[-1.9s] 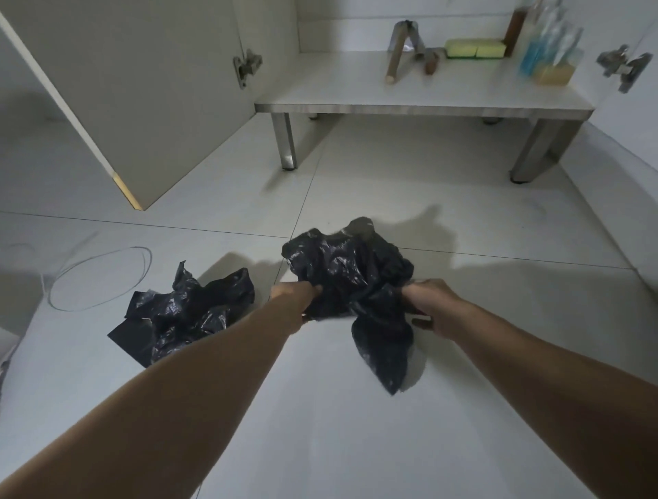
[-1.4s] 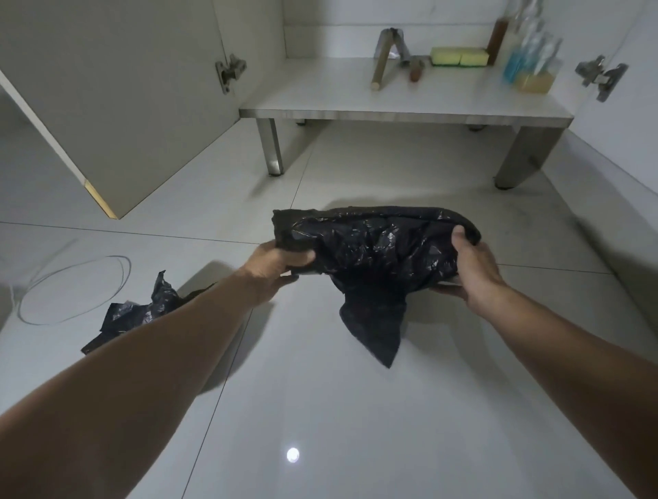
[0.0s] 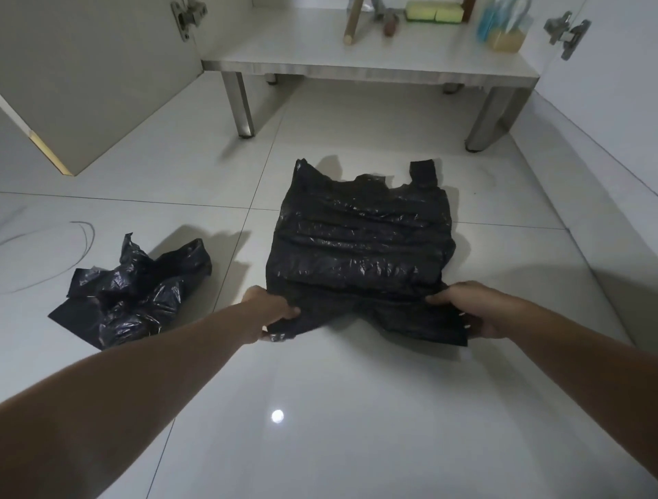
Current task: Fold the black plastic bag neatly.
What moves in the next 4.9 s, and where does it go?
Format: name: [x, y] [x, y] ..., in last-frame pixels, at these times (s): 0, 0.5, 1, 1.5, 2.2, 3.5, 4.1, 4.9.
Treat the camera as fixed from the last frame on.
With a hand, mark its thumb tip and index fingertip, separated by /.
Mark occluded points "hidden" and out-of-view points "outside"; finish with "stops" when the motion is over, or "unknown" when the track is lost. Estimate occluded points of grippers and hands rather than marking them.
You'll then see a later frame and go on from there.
black plastic bag: [360, 252] [361, 275] [364, 276] [365, 287] [368, 299] [360, 253] [369, 268] [375, 266]
left hand: [302, 312]/[284, 307] [267, 344]/[257, 335] [329, 352]/[320, 290] [324, 378]/[321, 293] [340, 308]/[312, 275] [295, 143]/[277, 138] [359, 240]/[350, 216] [417, 283]/[415, 249]
right hand: [425, 305]/[431, 305] [439, 336]/[457, 327] [454, 300]/[463, 308] [452, 281]/[459, 291] [403, 300]/[413, 279] [338, 257]/[349, 229] [387, 232]/[380, 223] [432, 173]/[434, 172]

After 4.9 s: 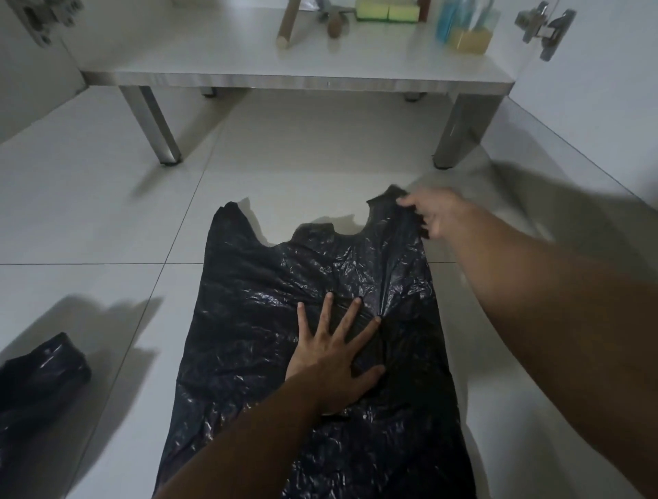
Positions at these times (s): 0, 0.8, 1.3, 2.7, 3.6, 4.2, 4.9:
black plastic bag: [319, 365] [319, 396] [314, 440] outside stops
black plastic bag: [36, 391] [36, 391] [36, 391] outside [83, 368] [158, 274] [225, 307]
left hand: [384, 365]/[380, 313] [263, 312]/[241, 277] [305, 465]/[289, 387] outside outside outside [80, 325]/[65, 274]
right hand: [395, 208]/[398, 206] [370, 306]/[383, 272] [364, 454]/[371, 387] outside [100, 308]/[212, 286] [231, 269]/[272, 253] [295, 176]/[294, 151]

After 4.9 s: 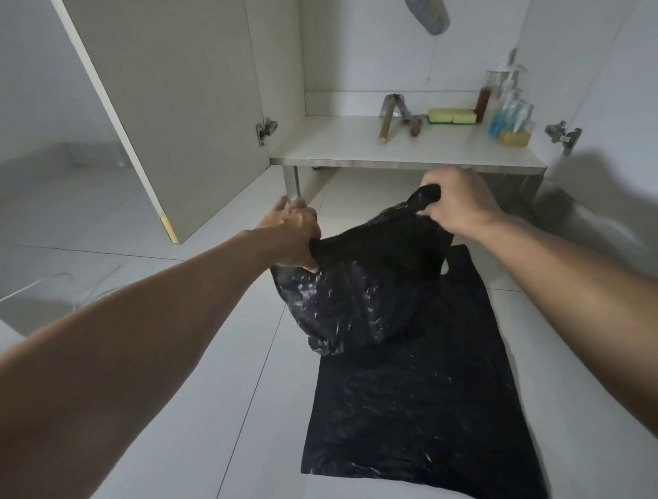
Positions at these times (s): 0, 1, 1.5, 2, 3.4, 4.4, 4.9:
black plastic bag: [360, 283] [414, 359] [408, 359] [412, 361] [416, 354] [414, 365] [413, 366]
left hand: [323, 266]/[314, 247] [356, 414]/[369, 399] [352, 298]/[341, 305] [353, 279]/[342, 287] [343, 300]/[327, 296] [347, 382]/[320, 363] [320, 433]/[307, 380]
right hand: [418, 212]/[421, 202] [505, 431]/[490, 414] [456, 301]/[471, 312] [469, 297]/[474, 303] [475, 309]/[496, 311] [501, 393]/[525, 373] [508, 458]/[534, 405]

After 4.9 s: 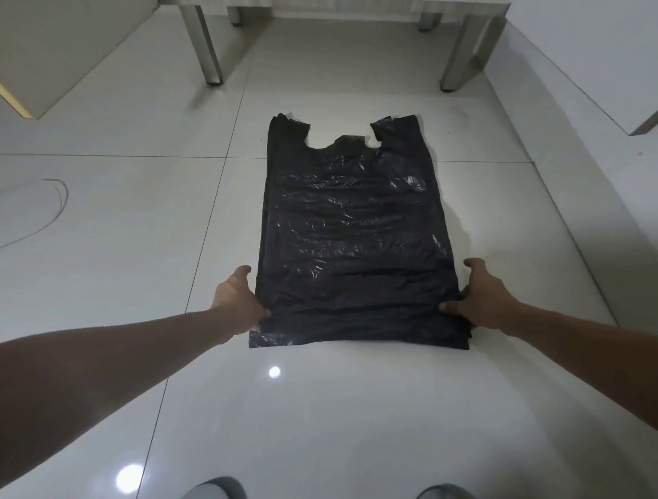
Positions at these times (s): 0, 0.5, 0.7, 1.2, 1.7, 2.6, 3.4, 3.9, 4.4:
left hand: [266, 314]/[248, 269] [327, 249]/[321, 212] [326, 256]/[307, 218] [344, 188]/[329, 157] [318, 194]/[293, 160] [307, 184]/[287, 161] [316, 230]/[304, 198] [296, 278]/[294, 239] [292, 175]/[276, 169]
right hand: [438, 308]/[464, 263] [388, 244]/[394, 212] [372, 243]/[383, 213] [361, 179]/[373, 157] [382, 180]/[396, 162] [399, 174]/[419, 160] [411, 198]/[418, 184] [401, 295]/[404, 278] [408, 170]/[429, 169]

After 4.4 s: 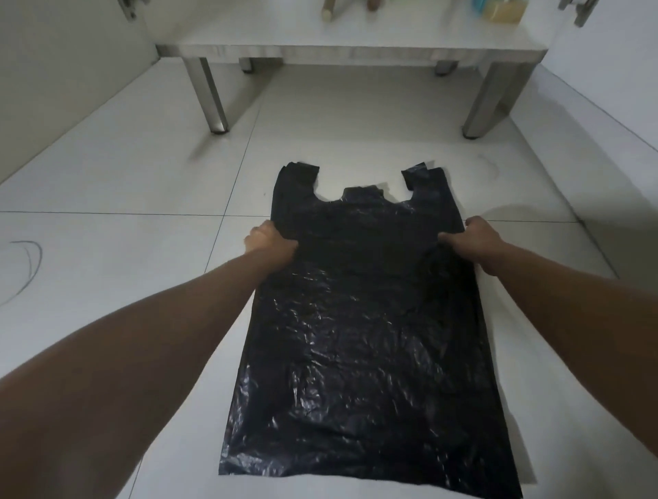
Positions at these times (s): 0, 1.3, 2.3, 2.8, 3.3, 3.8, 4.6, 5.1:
black plastic bag: hidden [366, 389] [373, 394] [405, 395] [411, 392] [419, 394] [332, 414] [352, 408]
black plastic bag: [368, 324] [366, 389] [373, 416] [405, 409] [411, 406] [419, 405] [332, 425] [352, 420]
left hand: [295, 241]/[277, 232] [172, 391]/[267, 355] [254, 415]/[250, 388] [398, 398]/[392, 336] [414, 385]/[393, 337] [410, 413]/[395, 318] [278, 316]/[297, 345] [347, 420]/[280, 384]
right hand: [435, 235]/[458, 231] [567, 399]/[478, 370] [458, 411]/[483, 411] [506, 409]/[505, 392] [506, 384]/[508, 381] [511, 360]/[505, 347] [340, 386]/[352, 325] [389, 419]/[404, 368]

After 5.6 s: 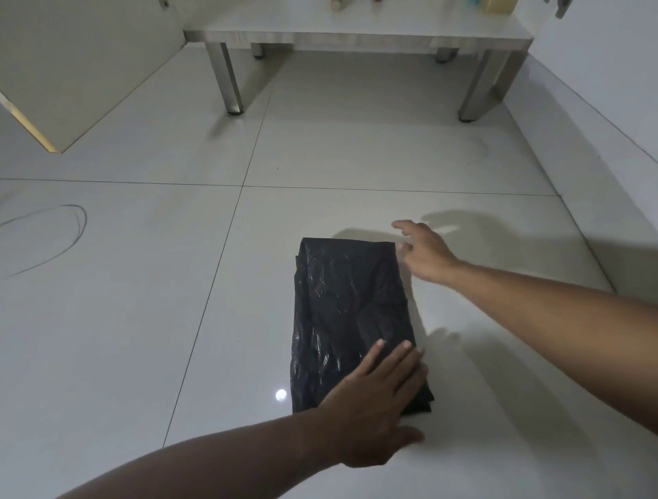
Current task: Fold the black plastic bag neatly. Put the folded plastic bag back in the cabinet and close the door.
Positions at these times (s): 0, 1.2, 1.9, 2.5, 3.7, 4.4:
black plastic bag: [352, 324] [352, 335] [329, 158] outside outside outside
black plastic bag: [352, 329] [352, 342] [329, 164] outside outside outside
left hand: [424, 425]/[422, 359] [322, 321]/[285, 307] [299, 148]/[268, 113] outside outside outside
right hand: [402, 243]/[394, 225] [396, 341]/[408, 327] [377, 155]/[380, 127] outside outside outside

